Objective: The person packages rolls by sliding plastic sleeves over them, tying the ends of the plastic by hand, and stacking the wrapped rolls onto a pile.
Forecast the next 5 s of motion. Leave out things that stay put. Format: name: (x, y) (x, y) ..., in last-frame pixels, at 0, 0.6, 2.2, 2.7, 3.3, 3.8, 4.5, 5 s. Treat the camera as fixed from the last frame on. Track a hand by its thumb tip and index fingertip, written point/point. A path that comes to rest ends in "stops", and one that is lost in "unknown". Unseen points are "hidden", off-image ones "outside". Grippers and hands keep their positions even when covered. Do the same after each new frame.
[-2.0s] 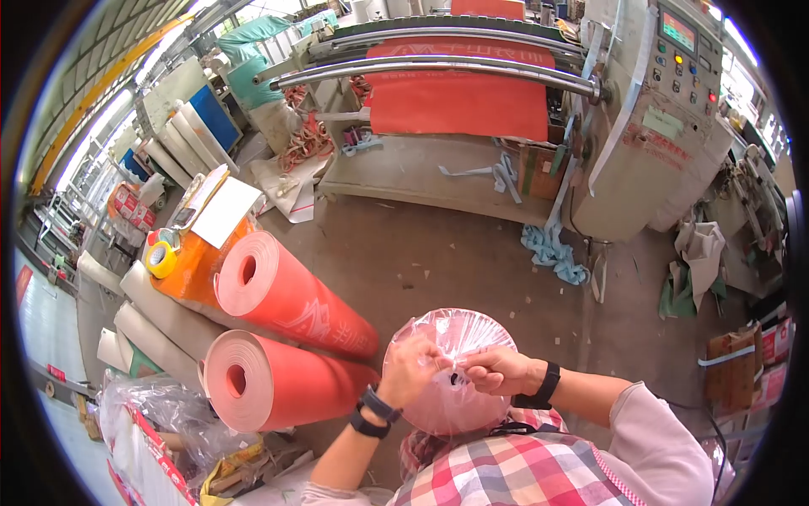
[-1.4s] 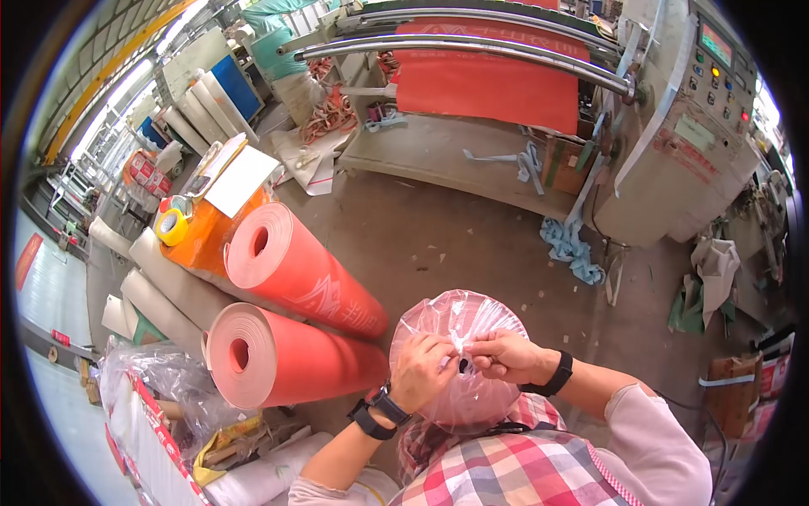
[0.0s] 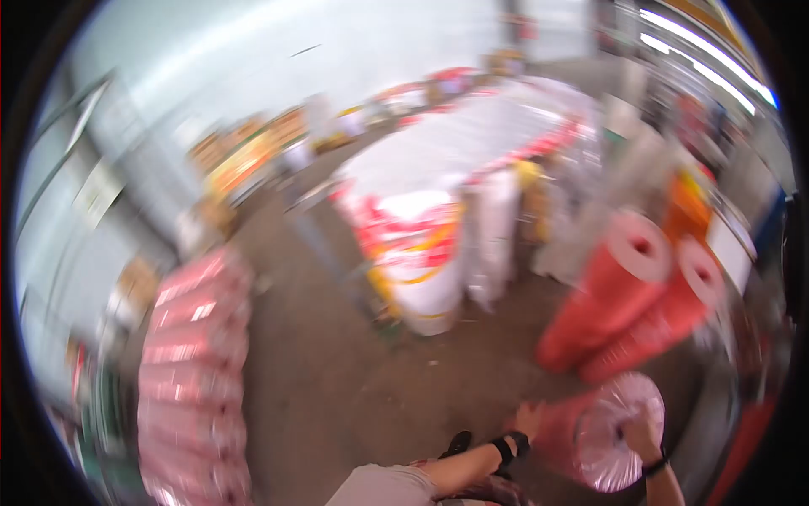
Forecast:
red roll wrapped in clear plastic: (592, 433) (319, 446) (182, 255) (189, 251) (184, 251) (183, 251) (186, 242) (191, 238)
left hand: (541, 404)/(539, 405) (330, 463)/(350, 467) (177, 258)/(180, 270) (191, 253)/(193, 269) (183, 259)/(185, 278) (183, 263)/(187, 272) (190, 246)/(180, 253) (207, 235)/(200, 235)
right hand: (629, 421)/(634, 403) (284, 430)/(284, 421) (222, 251)/(225, 248) (224, 238)/(223, 241) (208, 233)/(212, 235) (203, 231)/(210, 233) (204, 231)/(208, 235) (222, 245)/(234, 249)

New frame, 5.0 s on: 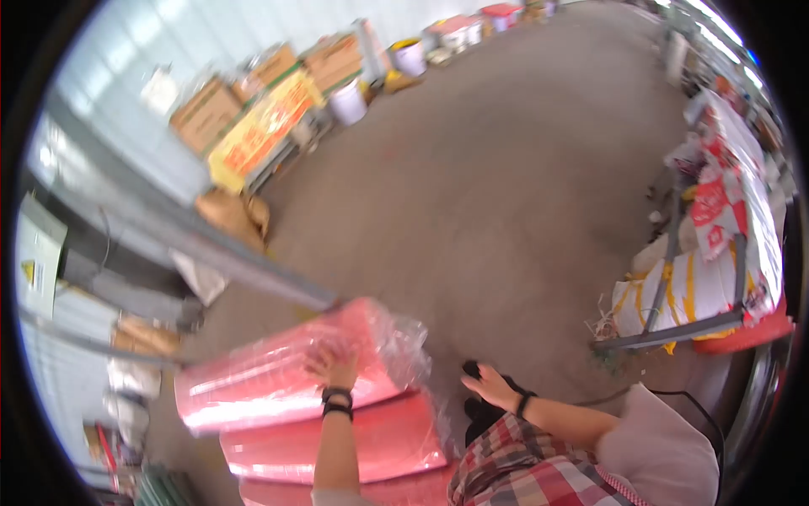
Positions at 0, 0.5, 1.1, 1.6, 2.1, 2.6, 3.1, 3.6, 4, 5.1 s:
red roll with white print: hidden (759, 312) (759, 312) (759, 312) (759, 312) (759, 312) (759, 312) (759, 312) (759, 312) (758, 362)

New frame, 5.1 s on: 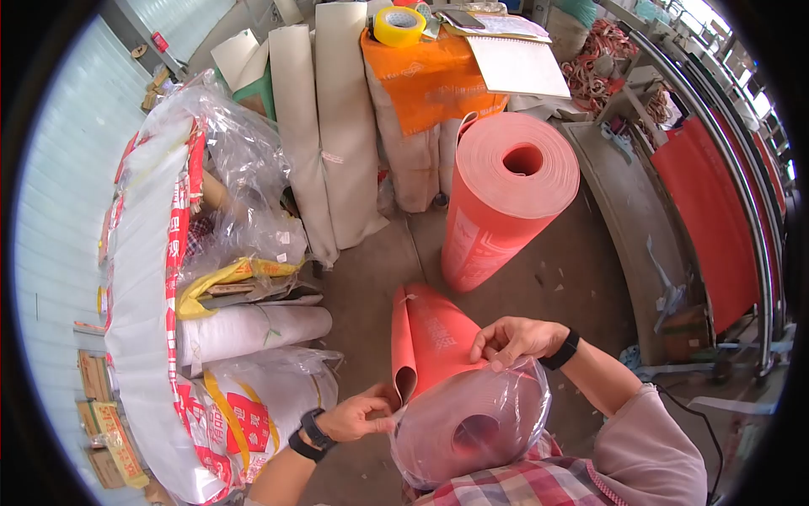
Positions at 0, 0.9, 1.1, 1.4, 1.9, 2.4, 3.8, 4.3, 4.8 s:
red roll with white print: (453, 386) (450, 394) (453, 398) (452, 392) (448, 394) (448, 379) (426, 367) (466, 357) (483, 381)
clear plastic sleeve: (470, 420) (457, 426) (459, 424) (457, 424) (451, 426) (454, 401) (435, 372) (465, 374) (500, 423)
left hand: (397, 431)/(394, 425) (403, 392)/(402, 397) (405, 392)/(408, 398) (398, 419)/(393, 424) (380, 418)/(385, 426) (373, 389)/(377, 397) (379, 400)/(388, 391) (417, 409)/(418, 401) (436, 433)/(437, 429)
right hand: (492, 371)/(477, 361) (433, 373)/(418, 367) (431, 376)/(428, 376) (427, 380)/(431, 385) (416, 374)/(418, 369) (438, 323)/(441, 319) (485, 305)/(480, 309) (501, 306)/(492, 312) (492, 353)/(492, 343)

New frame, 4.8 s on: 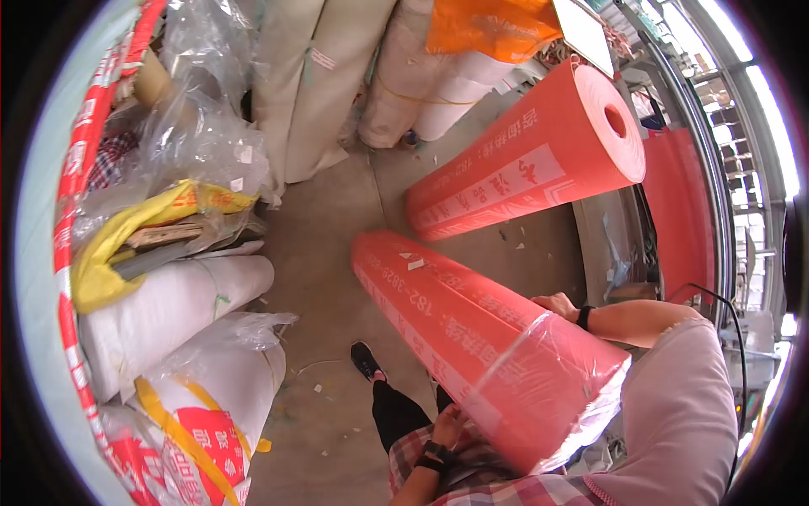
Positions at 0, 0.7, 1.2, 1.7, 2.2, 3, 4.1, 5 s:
red roll with white print: (487, 344) (474, 338) (477, 340) (469, 337) (446, 330) (656, 202) (646, 496) outside
clear plastic sleeve: (550, 390) (531, 389) (535, 380) (528, 378) (484, 363) (648, 412) outside (559, 489)
left hand: (468, 412)/(468, 407) (455, 286)/(433, 270) (471, 399)/(460, 393) (453, 391)/(452, 389) (414, 360)/(418, 356) (436, 481)/(428, 417) unknown
right hand: (534, 314)/(529, 304) (510, 300)/(514, 311) (514, 295)/(522, 312) (508, 295)/(505, 298) (460, 269)/(465, 282) (739, 290)/(723, 333) (712, 377)/(681, 400) (761, 200)/(748, 159)

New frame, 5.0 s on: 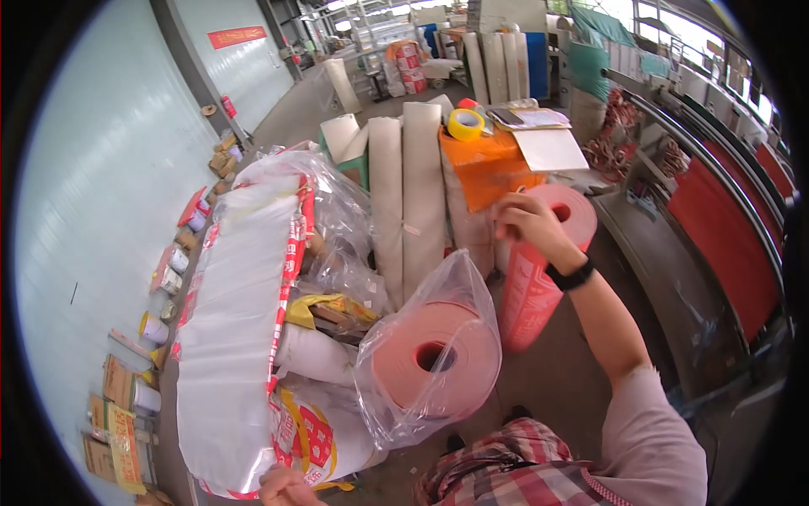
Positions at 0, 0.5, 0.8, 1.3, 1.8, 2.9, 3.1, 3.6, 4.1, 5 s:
red roll with white print: (432, 364) (473, 391) (491, 388) (472, 420) (470, 428) (466, 430) (466, 430) (467, 428) (468, 430) (462, 428)
clear plastic sleeve: (427, 354) (466, 383) (484, 385) (458, 421) (461, 430) (466, 428) (467, 428) (468, 426) (469, 429) (462, 427)
left hand: (302, 499)/(276, 466) (420, 440)/(399, 434) (387, 459)/(388, 450) (413, 465)/(396, 452) (392, 466)/(404, 462) (473, 436)/(434, 407) (458, 437)/(455, 410) (440, 431)/(448, 418) (457, 431)/(458, 422) (475, 442)/(472, 441)
right hand: (501, 219)/(490, 210) (505, 315)/(493, 317) (531, 315)/(512, 318) (502, 388)/(465, 365) (489, 361)/(488, 382) (461, 409)/(452, 416) (477, 443)/(469, 444) (478, 436)/(463, 433) (457, 431)/(453, 419) (473, 420)/(473, 416)

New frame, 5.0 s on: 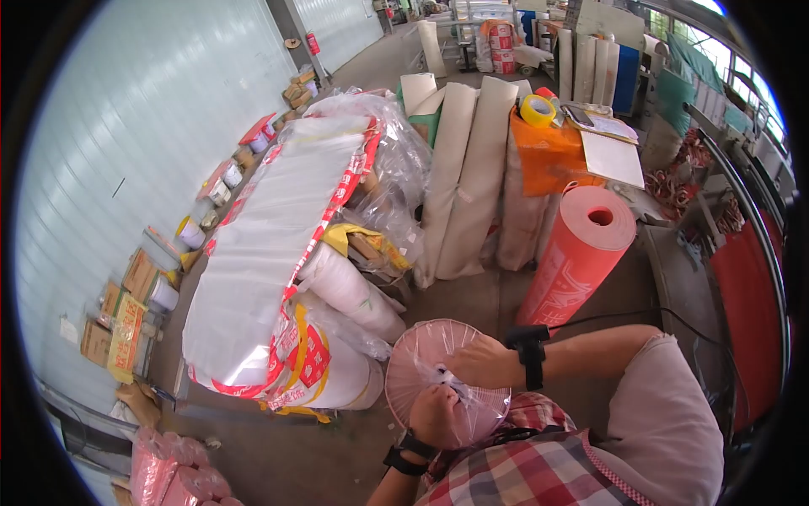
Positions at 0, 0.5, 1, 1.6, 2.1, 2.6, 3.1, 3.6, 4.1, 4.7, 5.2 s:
red roll with white print: (447, 382) (451, 381) (451, 378) (448, 384) (442, 379) (440, 385) (433, 391) outside outside outside (128, 499)
clear plastic sleeve: (447, 379) (452, 378) (452, 375) (448, 381) (442, 377) (440, 383) (433, 391) outside outside outside (128, 499)
left hand: (453, 398)/(451, 397) (452, 374)/(451, 367) (448, 378)/(447, 374) (444, 386)/(443, 379) (440, 380)/(436, 375) (442, 386)/(435, 387) (383, 417)/(388, 417) outside outside outside outside
right hand: (459, 374)/(461, 371) (456, 374)/(457, 385) (457, 369)/(456, 380) (453, 373)/(455, 381) (454, 368)/(458, 373) (450, 372)/(449, 381) (442, 382)/(434, 375) outside outside/(158, 496) (169, 480)/(174, 474) (143, 480)/(145, 476)

